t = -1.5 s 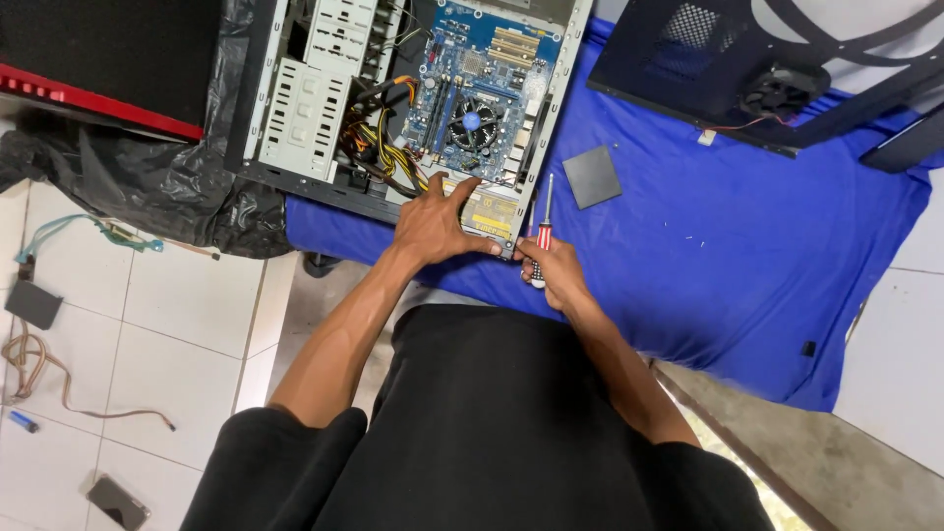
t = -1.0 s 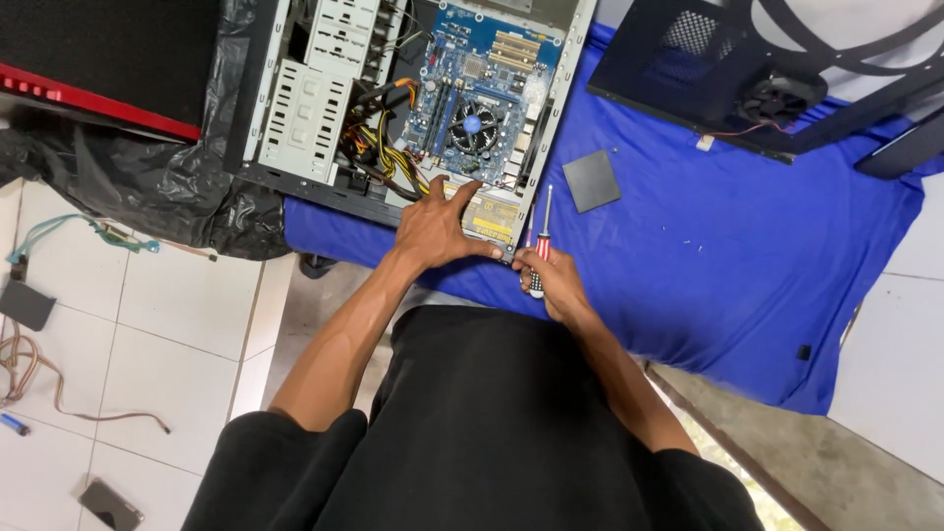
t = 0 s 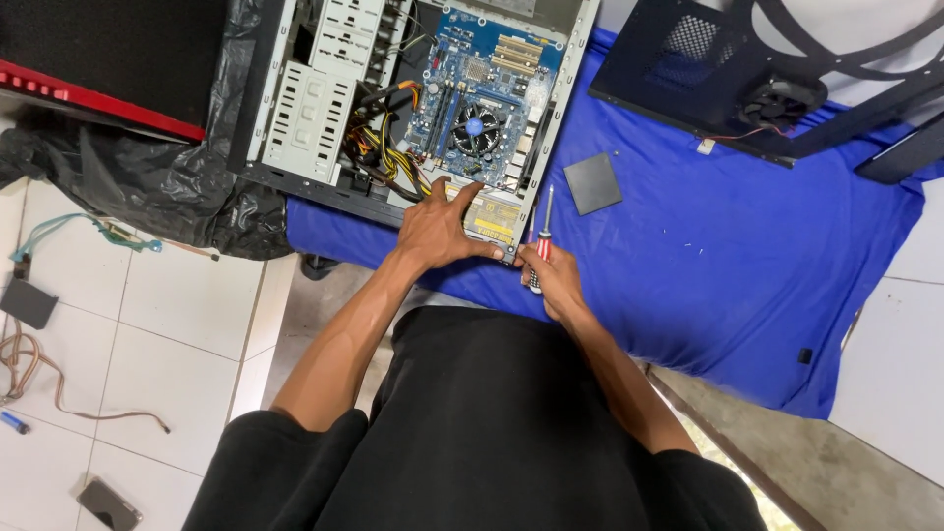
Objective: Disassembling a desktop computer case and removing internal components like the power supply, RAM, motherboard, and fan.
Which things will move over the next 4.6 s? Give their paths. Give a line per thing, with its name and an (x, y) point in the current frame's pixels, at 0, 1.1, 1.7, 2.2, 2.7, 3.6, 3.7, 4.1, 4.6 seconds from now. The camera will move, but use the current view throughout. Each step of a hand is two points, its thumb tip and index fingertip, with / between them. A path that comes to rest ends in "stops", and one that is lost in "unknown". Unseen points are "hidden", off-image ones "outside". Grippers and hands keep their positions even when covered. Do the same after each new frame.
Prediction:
red and white handled screwdriver: (544, 245) (549, 243) (547, 241) (551, 240) (608, 233) (624, 266) stops
black power supply with cables: (484, 218) (484, 221) (484, 220) (485, 221) (483, 218) (471, 209) (472, 204) (473, 182) (435, 140)
left hand: (500, 256)/(479, 187) (501, 258)/(478, 189) (502, 259)/(479, 189) (501, 259)/(478, 189) (501, 257)/(478, 187) (459, 199)/(459, 181) (462, 195)/(462, 178) (454, 156)/(458, 142) (414, 185)/(418, 102)
right hand: (522, 250)/(519, 256) (518, 254)/(523, 250) (520, 256)/(523, 250) (520, 257)/(526, 246) (590, 246)/(593, 240) (616, 266)/(646, 246) (572, 233)/(587, 213) (492, 214)/(521, 184) (458, 168)/(476, 118)

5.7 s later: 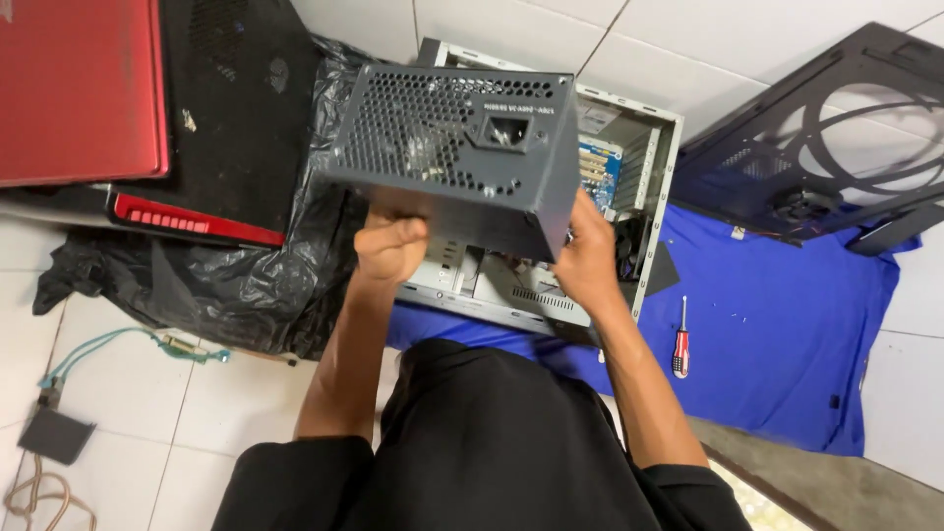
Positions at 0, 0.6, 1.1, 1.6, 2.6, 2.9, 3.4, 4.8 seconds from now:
black power supply with cables: (457, 155) (407, 212) (424, 260) (412, 272) (459, 251) stops
left hand: (428, 233)/(418, 177) (376, 253)/(374, 240) (367, 287)/(376, 223) (368, 271)/(387, 233) (468, 229)/(450, 188) (472, 227)/(449, 191) (470, 223)/(448, 189) (465, 223)/(460, 184)
right hand: (520, 220)/(536, 217) (490, 260)/(484, 244) (508, 210)/(513, 204) (504, 202)/(520, 188) (512, 198)/(512, 199) (510, 197)/(510, 201) (505, 198)/(509, 196) (506, 208)/(509, 215)

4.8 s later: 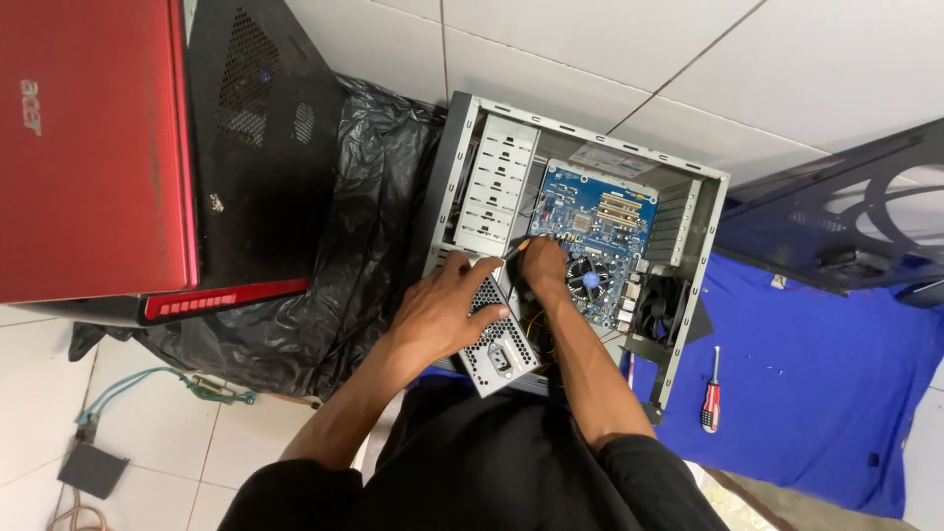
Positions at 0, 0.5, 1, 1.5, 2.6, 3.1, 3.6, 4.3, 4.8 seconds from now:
black power supply with cables: (487, 336) (484, 315) (484, 315) (484, 315) (484, 315) (473, 315) (437, 297) (757, 403) (839, 374)
left hand: (499, 310)/(493, 262) (539, 221)/(541, 192) (544, 215)/(540, 210) (529, 230)/(545, 211) (539, 218)/(559, 182) (530, 368)/(460, 294) (359, 334)/(371, 277) (683, 350)/(711, 364) (749, 400)/(740, 385)
right hand: (531, 253)/(534, 258) (537, 249)/(537, 256) (535, 248)/(535, 254) (524, 253)/(534, 254) (519, 321)/(531, 305) (522, 337)/(521, 326) (563, 340)/(591, 313) (911, 503)/(936, 475) (935, 400)/outside

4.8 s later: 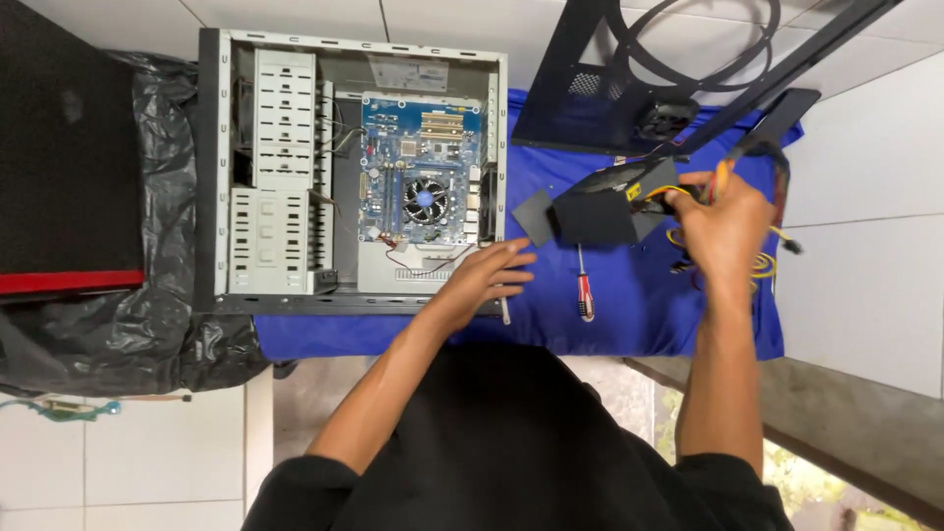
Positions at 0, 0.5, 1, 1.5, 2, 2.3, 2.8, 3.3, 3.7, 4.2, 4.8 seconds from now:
black power supply with cables: (608, 207) (587, 157) (575, 158) stops
left hand: (511, 249)/(526, 245) (465, 243)/(475, 236) (357, 246)/(357, 235) (368, 233)/(371, 223) (380, 235)/(377, 232) (374, 240)/(371, 230) (389, 233)/(384, 231) (391, 238)/(370, 231) (393, 236)/(369, 227) (384, 186)/(373, 183) (401, 163)/(395, 154)
right hand: (673, 198)/(683, 187) (613, 131)/(622, 119) (632, 149)/(646, 145) (641, 244)/(639, 257) (553, 259)/(561, 243) (462, 245)/(475, 218) (467, 242)/(481, 216) (465, 240)/(479, 214) (464, 241)/(478, 215) (468, 245)/(484, 218) (470, 242)/(487, 216)

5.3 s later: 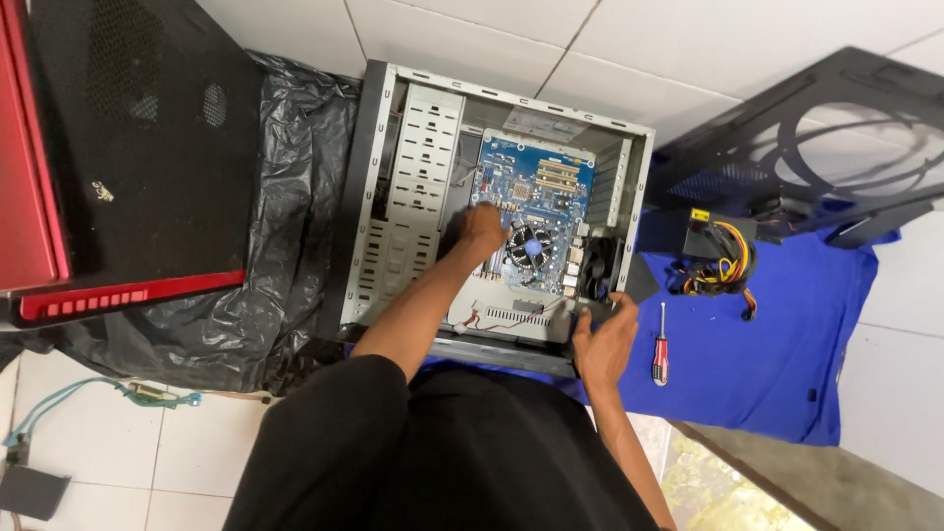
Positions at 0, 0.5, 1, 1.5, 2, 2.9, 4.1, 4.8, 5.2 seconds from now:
green RAM stick: hidden (480, 244) (472, 304) (488, 300) (404, 292) (380, 281) (395, 298) (401, 285) (399, 288)
green RAM stick: hidden (491, 241) (486, 301) (512, 301) (465, 317) (442, 258) (455, 254) (464, 238) (459, 241)
white and purple toothbrush: (584, 351) (584, 351) (584, 351) (664, 345) (530, 299) (461, 291) (543, 255) (477, 292) (500, 279)
left hand: (508, 230)/(490, 222) (497, 236)/(491, 232) (482, 299)/(482, 285) (489, 311)/(498, 289) (412, 297)/(420, 277) (398, 281)/(413, 249) (418, 293)/(430, 266) (417, 276)/(429, 252) (417, 278)/(430, 254)
right hand: (585, 314)/(613, 296) (644, 339)/(647, 337) (584, 375)/(596, 352) (614, 352)/(621, 344) (486, 332)/(490, 319) (487, 333)/(459, 304) (538, 300)/(539, 275) (501, 318)/(486, 302) (515, 306)/(503, 287)

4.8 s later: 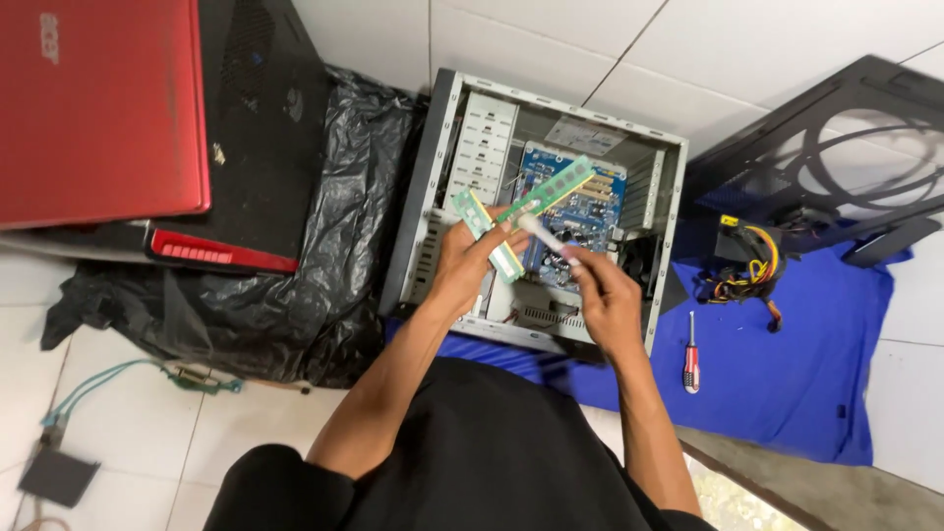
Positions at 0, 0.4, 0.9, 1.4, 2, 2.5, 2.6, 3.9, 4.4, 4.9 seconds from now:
green RAM stick: (488, 236) (488, 237) (495, 242) (500, 231) (499, 236) (475, 240) (467, 230) (485, 236) (484, 263) (474, 244)
green RAM stick: (549, 193) (546, 195) (557, 237) (529, 224) (537, 235) (522, 230) (514, 232) (539, 225) (558, 236) (529, 202)
white and purple toothbrush: (555, 245) (576, 233) (622, 205) (565, 236) (613, 205) (561, 231) (544, 252) (603, 231) (616, 216) (543, 244)
left hand: (507, 224)/(512, 210) (509, 224)/(514, 210) (516, 230)/(527, 217) (522, 229)/(528, 227) (517, 239)/(530, 228) (502, 219)/(508, 236) (496, 217)/(498, 230) (509, 211)/(505, 228) (510, 244)/(530, 230) (497, 225)/(508, 202)
right hand: (576, 269)/(565, 251) (588, 257)/(580, 238) (602, 235)/(602, 238) (587, 264)/(583, 248) (612, 240)/(612, 221) (566, 261)/(564, 250) (571, 283)/(559, 259) (570, 263)/(575, 244) (584, 239)/(592, 216) (570, 279)/(554, 253)

